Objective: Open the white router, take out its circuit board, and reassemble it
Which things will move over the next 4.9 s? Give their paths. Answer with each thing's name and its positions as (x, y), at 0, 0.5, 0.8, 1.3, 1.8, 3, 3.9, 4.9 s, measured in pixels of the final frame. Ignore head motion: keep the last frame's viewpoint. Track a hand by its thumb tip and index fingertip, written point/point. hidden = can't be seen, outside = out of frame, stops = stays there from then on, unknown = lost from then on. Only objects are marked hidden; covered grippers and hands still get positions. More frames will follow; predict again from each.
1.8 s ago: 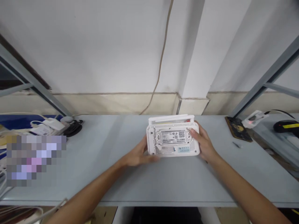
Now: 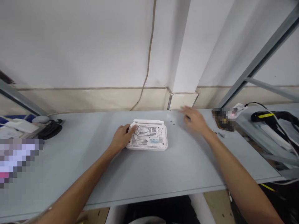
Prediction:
white router: (147, 136) (147, 136) (148, 134) (151, 136) (152, 138) (155, 141) stops
left hand: (136, 124)/(131, 133) (136, 125)/(131, 133) (137, 124)/(133, 133) (138, 126)/(134, 134) (140, 131)/(137, 128) (137, 128)/(136, 134) stops
right hand: (185, 118)/(178, 112) (186, 120)/(183, 115) (180, 120)/(178, 115) (175, 126)/(168, 126) (176, 126)/(172, 129) (168, 129)/(168, 126) (171, 131)/(169, 126) (175, 131)/(174, 132)

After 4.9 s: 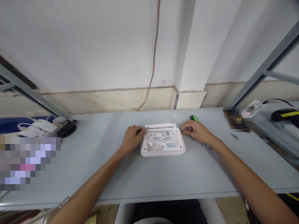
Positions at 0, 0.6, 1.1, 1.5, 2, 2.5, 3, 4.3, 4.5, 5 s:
green and black screwdriver: (196, 121) (196, 121) (196, 121) (196, 121) (196, 121) (196, 121) (203, 125) (197, 105) (200, 107) (198, 111)
left hand: (145, 129)/(144, 133) (145, 129)/(145, 134) (145, 130)/(145, 135) (145, 130)/(145, 135) (144, 130)/(144, 134) (154, 136)/(154, 129) (156, 138)/(157, 129) stops
right hand: (182, 131)/(181, 132) (166, 136)/(166, 139) (145, 147)/(146, 149) (147, 148)/(146, 151) (152, 158)/(144, 154) (189, 115)/(189, 112) (194, 117)/(188, 113) (180, 103)/(180, 92) (182, 103)/(182, 93) (183, 103)/(183, 93)

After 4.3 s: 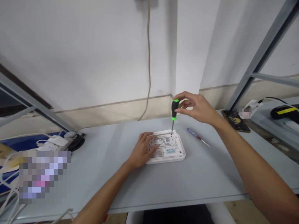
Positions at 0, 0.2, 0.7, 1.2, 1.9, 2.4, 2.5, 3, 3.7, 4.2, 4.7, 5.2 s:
green and black screwdriver: (174, 117) (176, 119) (177, 120) (175, 124) (173, 128) (176, 127) (174, 124) (179, 123) (172, 128) (175, 127) (172, 125) (176, 125)
right hand: (174, 111)/(173, 102) (175, 112)/(176, 102) (177, 111)/(176, 102) (187, 106)/(181, 105) (173, 114)/(178, 114) (170, 110)/(172, 104) (174, 104)/(174, 103) (183, 96)/(176, 97) (174, 112)/(173, 107) (175, 108)/(178, 105) (174, 111)/(173, 98) (174, 115)/(171, 113)

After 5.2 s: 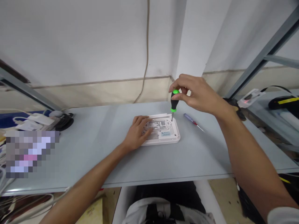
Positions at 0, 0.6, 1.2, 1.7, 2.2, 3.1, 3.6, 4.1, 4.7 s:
white router: (159, 130) (159, 130) (162, 129) (164, 124) stops
green and black screwdriver: (174, 106) (172, 108) (175, 107) (178, 101) (177, 102) (172, 91) (149, 117) (143, 122) (142, 122)
left hand: (152, 129)/(153, 121) (149, 144)/(152, 122) (155, 139)/(156, 123) (155, 135)/(159, 118) (158, 137)/(160, 120) (155, 141)/(157, 117) stops
right hand: (171, 97)/(168, 95) (169, 101)/(163, 100) (172, 100)/(164, 92) (174, 93)/(168, 84) (174, 93)/(169, 86) (171, 87)/(166, 74) (143, 116)/(140, 104) (139, 122)/(138, 114) (144, 115)/(137, 114)

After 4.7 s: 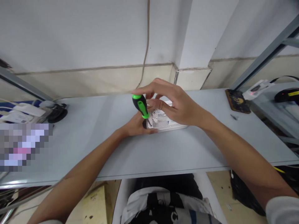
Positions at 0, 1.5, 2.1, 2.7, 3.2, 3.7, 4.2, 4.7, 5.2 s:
green and black screwdriver: (143, 111) (144, 105) (147, 108) (148, 108) (147, 108) (149, 109) (148, 111) stops
right hand: (146, 102)/(137, 101) (149, 113)/(139, 122) (144, 112)/(129, 95) (151, 101)/(138, 89) (152, 99)/(134, 91) (148, 105)/(138, 98) (149, 107)/(135, 101) (147, 111)/(132, 100) (151, 110)/(131, 97)

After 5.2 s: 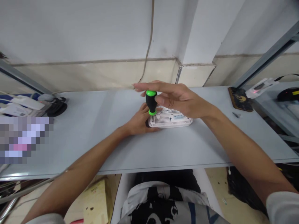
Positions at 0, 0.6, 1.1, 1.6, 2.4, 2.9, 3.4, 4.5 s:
left hand: (160, 131)/(164, 108) (160, 133)/(163, 109) (158, 131)/(162, 111) (156, 128)/(160, 109) (153, 131)/(159, 111) (154, 131)/(160, 111) (155, 132)/(159, 112) (156, 131)/(159, 114)
right hand: (156, 104)/(135, 91) (157, 108)/(138, 98) (156, 101)/(140, 89) (150, 101)/(134, 83) (154, 101)/(140, 67) (149, 106)/(133, 91) (151, 118)/(141, 107) (143, 119)/(139, 102)

